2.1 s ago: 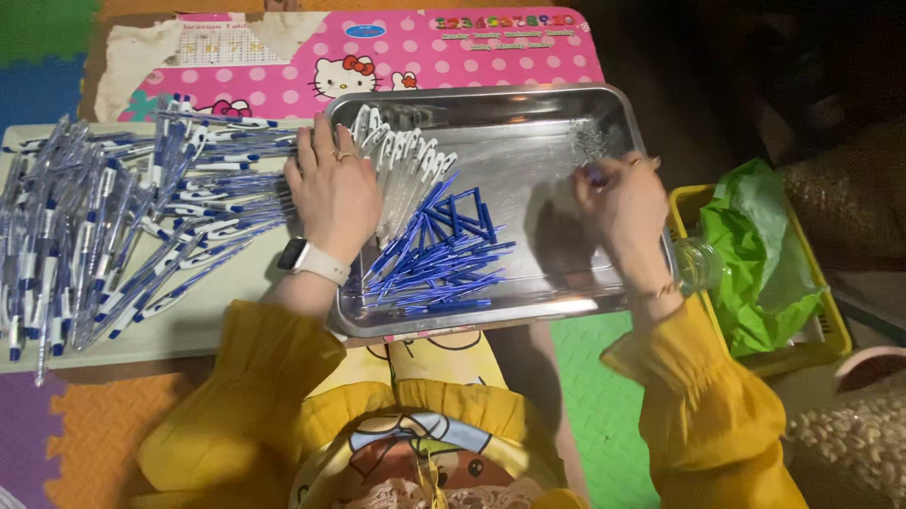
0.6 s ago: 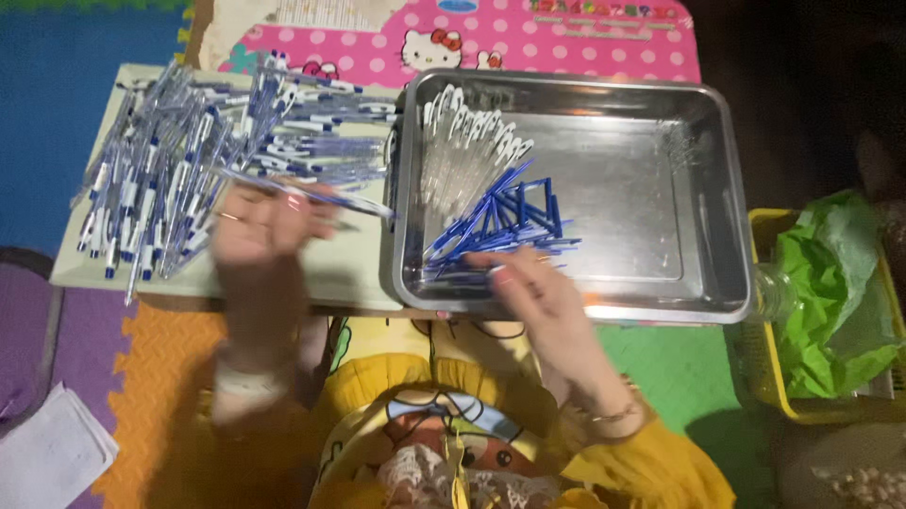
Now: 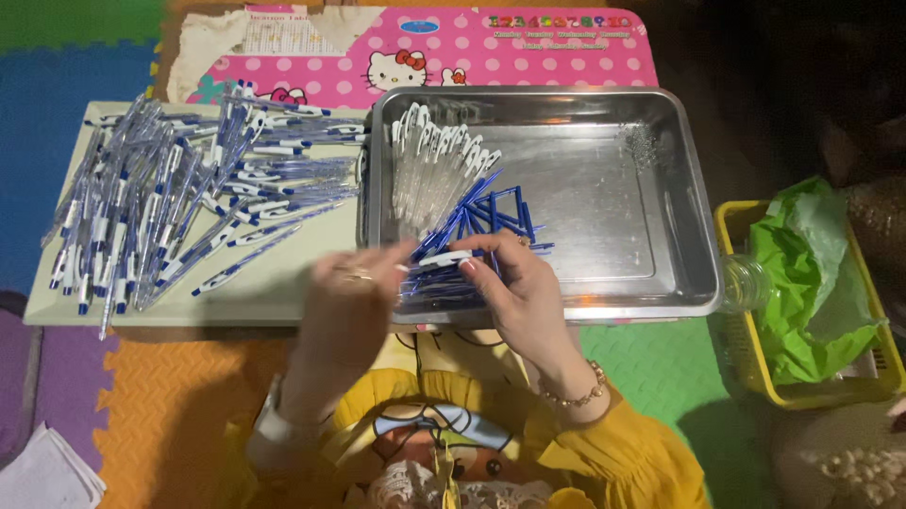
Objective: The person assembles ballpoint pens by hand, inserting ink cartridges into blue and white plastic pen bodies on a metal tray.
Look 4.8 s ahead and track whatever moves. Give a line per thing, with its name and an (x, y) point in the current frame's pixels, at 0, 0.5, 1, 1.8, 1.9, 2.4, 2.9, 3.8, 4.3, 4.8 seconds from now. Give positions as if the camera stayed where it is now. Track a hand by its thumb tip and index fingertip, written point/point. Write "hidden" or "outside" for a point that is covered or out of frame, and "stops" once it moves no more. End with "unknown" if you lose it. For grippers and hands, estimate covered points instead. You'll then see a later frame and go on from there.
clear pen with white clip: (413, 266) (431, 268) (430, 270) (423, 262) (435, 270) (454, 284) (432, 265) (404, 244) (400, 250) (428, 191)
thin blue ink cartridge: hidden hidden hidden hidden hidden (523, 251) (541, 250) (572, 244) (514, 248) (495, 253)
dark blue pen plunger: (478, 253) (462, 225) (459, 225) (453, 217) (471, 231) (491, 245) (491, 239) (545, 222) hidden hidden
left hand: (400, 276)/(416, 250) (422, 282)/(435, 270) (424, 287)/(429, 266) (414, 276)/(429, 270) (421, 284)/(444, 278) (436, 292)/(470, 302) (423, 277)/(437, 264) (407, 262)/(412, 229) (407, 263)/(394, 259) (442, 202)/(424, 234)
right hand: (469, 262)/(458, 243) (457, 280)/(447, 264) (445, 277)/(441, 268) (473, 254)/(468, 230) (478, 239)/(462, 225) (515, 224)/(483, 232) (521, 223)/(511, 229) (530, 231)/(521, 224) (494, 247)/(491, 219) (502, 258)/(497, 248)

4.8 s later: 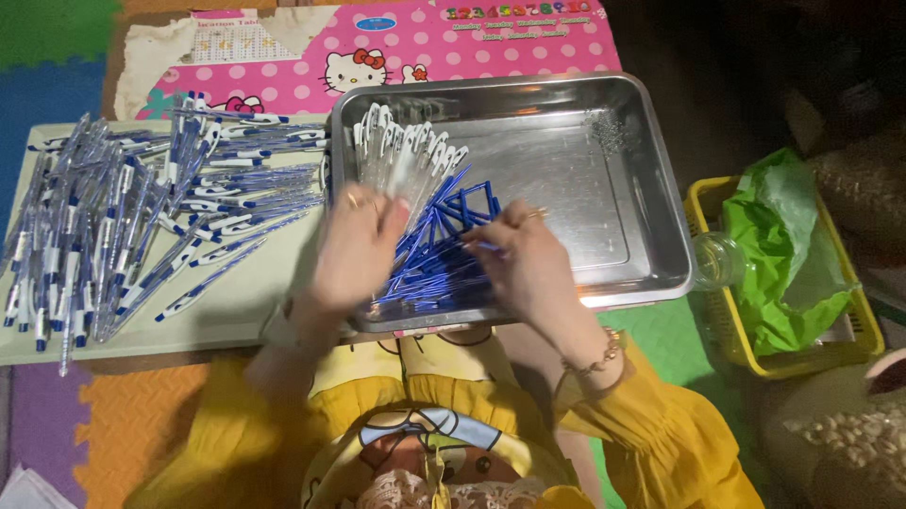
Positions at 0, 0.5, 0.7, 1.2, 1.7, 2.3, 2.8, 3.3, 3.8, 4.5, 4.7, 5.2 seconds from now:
clear pen with white clip: (208, 280) (208, 280) (208, 280) (224, 265) (246, 245) (371, 283) (400, 288) (404, 290) (406, 287) (413, 298) (408, 304) (406, 255)
dark blue pen plunger: (160, 317) (160, 317) (160, 317) hidden hidden hidden (427, 234) (431, 237) (427, 228) (450, 254) (443, 251) (467, 231)
left hand: (403, 202)/(389, 236) (388, 153)/(351, 97) (373, 183)/(362, 135) (219, 253)/(207, 245) (226, 228)/(178, 199) (393, 319)/(374, 277) (395, 301)/(414, 270) (397, 303)/(415, 272) (397, 296)/(403, 250) (399, 302)/(435, 298) (398, 302)/(431, 302) (429, 259)/(413, 242)
right hand: (472, 254)/(466, 244) (635, 120)/(640, 131) (635, 105)/(642, 102) (499, 263)/(476, 262) (409, 294)/(395, 280) (435, 275)/(423, 267) (417, 300)/(421, 282) (417, 298)/(417, 288) (419, 286)/(419, 280) (465, 225)/(435, 227) (453, 233)/(421, 246) (487, 216)/(460, 223)

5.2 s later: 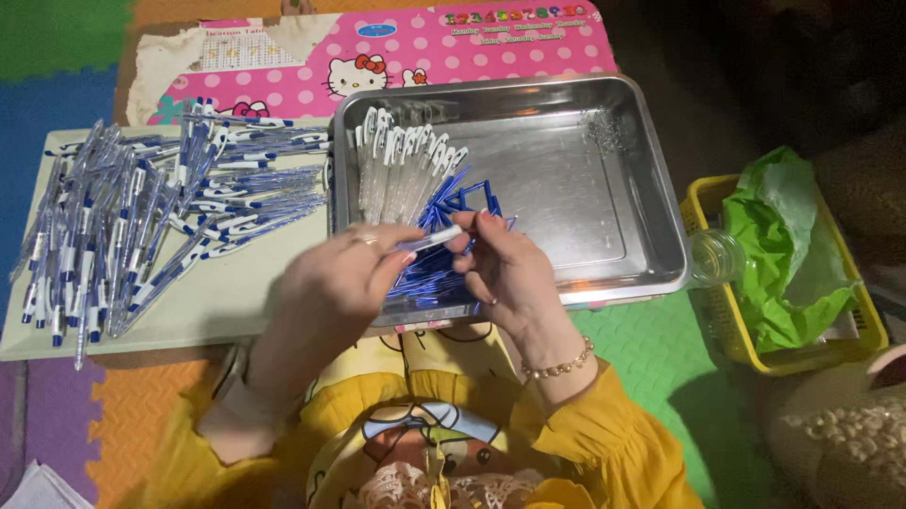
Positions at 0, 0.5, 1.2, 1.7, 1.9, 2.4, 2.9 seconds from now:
clear pen with white clip: (406, 247) (390, 224) (402, 241) (403, 243) (373, 191) hidden hidden
thin blue ink cartridge: (500, 243) (507, 238) (455, 246) (436, 264) (454, 251) hidden hidden
left hand: (426, 250)/(412, 234) (397, 217)/(384, 228) (400, 256)/(402, 247) (413, 254)/(409, 240) (382, 215)/(389, 225) (380, 147)/(339, 110) (202, 240)/(194, 217)
right hand: (485, 211)/(459, 218) (472, 220)/(458, 218) (466, 246)/(466, 236) (427, 261)/(428, 255) (469, 247)/(467, 240) (618, 120)/(629, 125) (580, 155)/(568, 177)

